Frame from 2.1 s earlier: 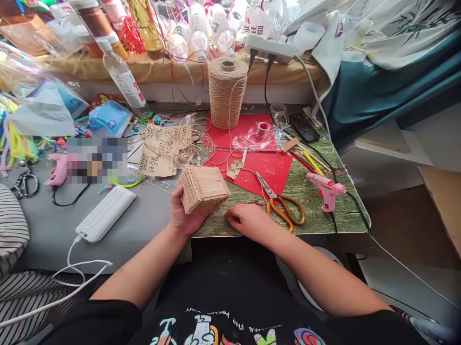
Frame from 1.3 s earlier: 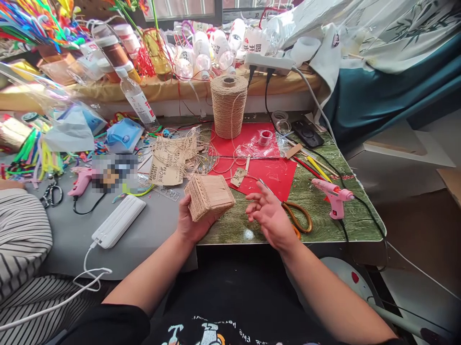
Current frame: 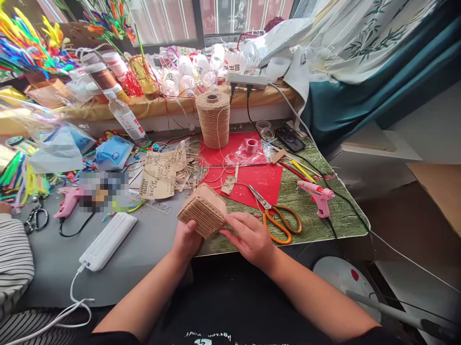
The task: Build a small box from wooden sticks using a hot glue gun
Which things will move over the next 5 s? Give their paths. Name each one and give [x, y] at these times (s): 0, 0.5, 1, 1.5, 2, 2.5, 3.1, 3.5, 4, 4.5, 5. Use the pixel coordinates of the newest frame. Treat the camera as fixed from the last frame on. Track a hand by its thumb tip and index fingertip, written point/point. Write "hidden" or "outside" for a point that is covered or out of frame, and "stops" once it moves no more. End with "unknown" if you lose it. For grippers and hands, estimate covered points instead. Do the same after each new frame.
small wooden stick box: [203, 211] [205, 214] [198, 211] [190, 207] [199, 208] [222, 230] [223, 224] [222, 229] [222, 230] [222, 227] [222, 225]
right hand: [227, 232]/[223, 216] [230, 231]/[230, 224] [234, 225]/[232, 224] [261, 219]/[256, 227] [255, 209]/[254, 217] [238, 215]/[230, 202] [238, 220]/[232, 205] [236, 228]/[232, 208] [236, 236]/[231, 211] [237, 228]/[228, 210] [241, 222]/[228, 208]

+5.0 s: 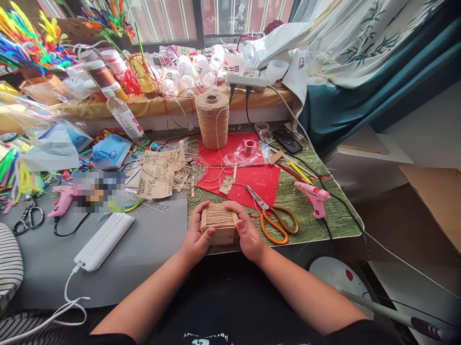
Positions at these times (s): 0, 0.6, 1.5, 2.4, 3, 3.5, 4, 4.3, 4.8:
small wooden stick box: [220, 224] [218, 216] [225, 212] [220, 211] [216, 213] [210, 212] stops
left hand: [213, 227]/[208, 203] [209, 211]/[205, 194] [191, 204]/[196, 202] [217, 232]/[201, 196] [217, 231]/[209, 190] [202, 238]/[193, 187] [206, 234]/[204, 196] stops
right hand: [239, 221]/[226, 207] [226, 224]/[233, 196] [233, 216]/[240, 196] [237, 220]/[232, 198] [221, 234]/[225, 204] [232, 213]/[232, 193] [221, 205]/[216, 190] [219, 209]/[216, 190] [218, 204]/[214, 192]

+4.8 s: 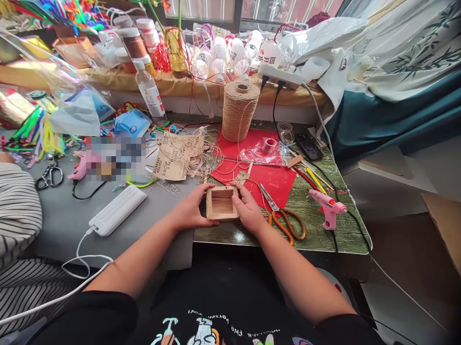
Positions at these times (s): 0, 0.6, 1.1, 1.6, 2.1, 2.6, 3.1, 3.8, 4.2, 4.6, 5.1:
small wooden stick box: [222, 203] [222, 209] [221, 210] [244, 192] [237, 198] [233, 202] [233, 205] stops
short piece of jute twine: hidden hidden hidden hidden hidden hidden hidden hidden [242, 225] [242, 241] [239, 194]
left hand: [216, 225]/[216, 186] [219, 186]/[221, 181] [202, 204]/[211, 184] [220, 211]/[220, 181] [223, 220]/[222, 181] [229, 224]/[223, 183] [229, 226]/[226, 186] [228, 231]/[227, 187] [223, 220]/[232, 215] [229, 227]/[241, 226] [217, 197]/[220, 196]
right hand: [233, 196]/[230, 184] [237, 189]/[226, 192] [244, 203]/[241, 186] [257, 200]/[250, 186] [235, 218]/[261, 190] [233, 224]/[251, 198] [250, 222]/[255, 202] [269, 207]/[267, 210] [261, 239]/[264, 232] [253, 256]/[251, 254] [262, 203]/[261, 199]

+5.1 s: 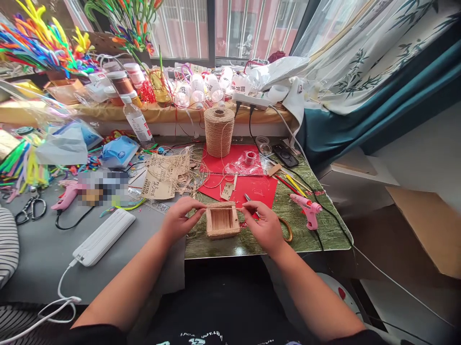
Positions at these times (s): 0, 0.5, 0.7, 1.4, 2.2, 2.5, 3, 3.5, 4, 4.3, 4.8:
short piece of jute twine: [223, 206] [218, 208] [211, 209] [208, 206] [208, 210] stops
left hand: [203, 212]/[206, 210] [197, 207]/[197, 210] [190, 203]/[191, 206] [208, 193]/[210, 191] [204, 195]/[208, 192] [204, 194]/[207, 192] [204, 194]/[206, 194] [203, 194]/[205, 192] [209, 199]/[210, 201] stops
right hand: [244, 212]/[243, 208] [233, 213]/[226, 210] [224, 214]/[218, 213] [210, 232]/[200, 229] [208, 232]/[202, 227] [209, 235]/[201, 230] [210, 238]/[201, 231] [212, 237]/[202, 231] [211, 237]/[202, 231] [212, 237]/[201, 223] [213, 237]/[203, 231]

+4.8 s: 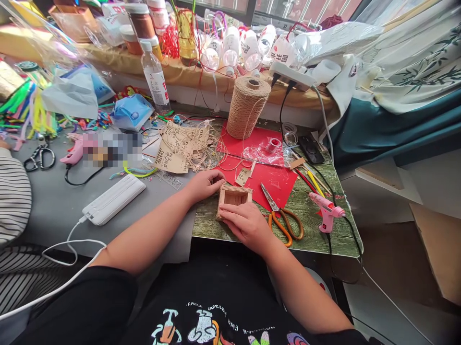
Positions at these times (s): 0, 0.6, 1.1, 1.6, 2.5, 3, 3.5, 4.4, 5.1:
left hand: [225, 182]/[225, 184] [220, 177]/[218, 174] [223, 191]/[223, 185] [224, 190]/[223, 186] [224, 189]/[223, 186] [225, 190]/[224, 186] [225, 189]/[224, 186] [225, 190]/[224, 186] [223, 190]/[231, 181]

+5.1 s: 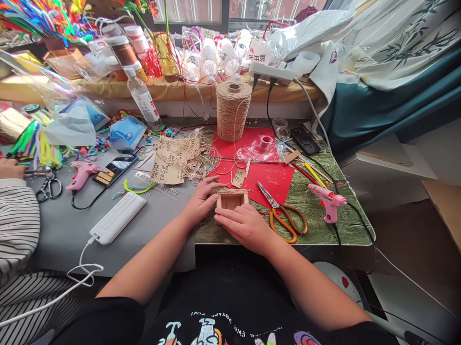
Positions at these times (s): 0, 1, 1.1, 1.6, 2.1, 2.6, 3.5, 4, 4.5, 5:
small wooden stick box: [232, 203] [232, 205] [232, 206] [230, 225] [237, 220] [237, 211] [236, 207] [240, 203] stops
short piece of jute twine: hidden hidden hidden [226, 202] [227, 201] [221, 194] [220, 188] hidden hidden hidden
left hand: [217, 195]/[225, 185] [216, 201]/[226, 194] [216, 202]/[226, 195] [215, 205]/[222, 205] [211, 199]/[214, 199] [218, 180]/[219, 181] [211, 186]/[219, 180] [224, 202]/[225, 198] [222, 213]/[228, 197] [216, 205]/[218, 196]
right hand: [226, 225]/[215, 218] [228, 226]/[218, 220] [228, 226]/[218, 220] [235, 247]/[235, 236] [240, 243]/[242, 234] [235, 230]/[223, 226] [233, 229]/[224, 224] [236, 228]/[227, 223] stops

